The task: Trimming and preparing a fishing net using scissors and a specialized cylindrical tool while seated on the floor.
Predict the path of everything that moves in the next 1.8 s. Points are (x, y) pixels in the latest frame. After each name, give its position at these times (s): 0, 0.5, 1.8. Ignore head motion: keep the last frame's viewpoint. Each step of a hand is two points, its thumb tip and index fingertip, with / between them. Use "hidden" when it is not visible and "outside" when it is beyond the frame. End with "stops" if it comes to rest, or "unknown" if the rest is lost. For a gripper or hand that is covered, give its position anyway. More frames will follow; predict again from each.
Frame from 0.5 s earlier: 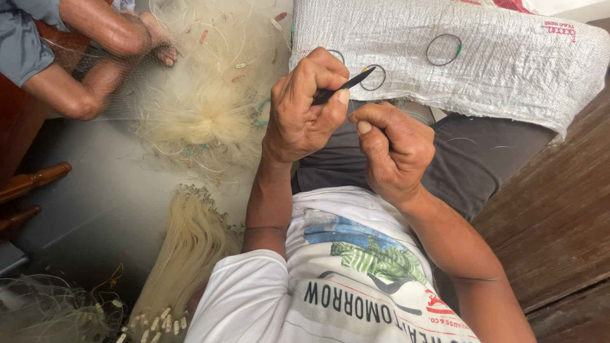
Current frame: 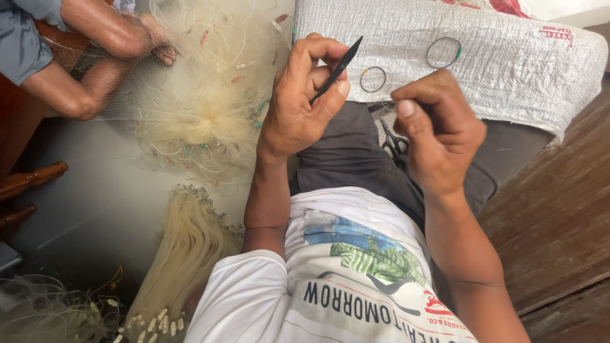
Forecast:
black pointed netting tool: (337, 70) (352, 68) (349, 71)
left hand: (343, 87)/(342, 53) (351, 80)/(350, 64) (352, 71)/(349, 68)
right hand: (399, 103)/(395, 98) (385, 67)/(373, 64) (359, 71)/(353, 73)

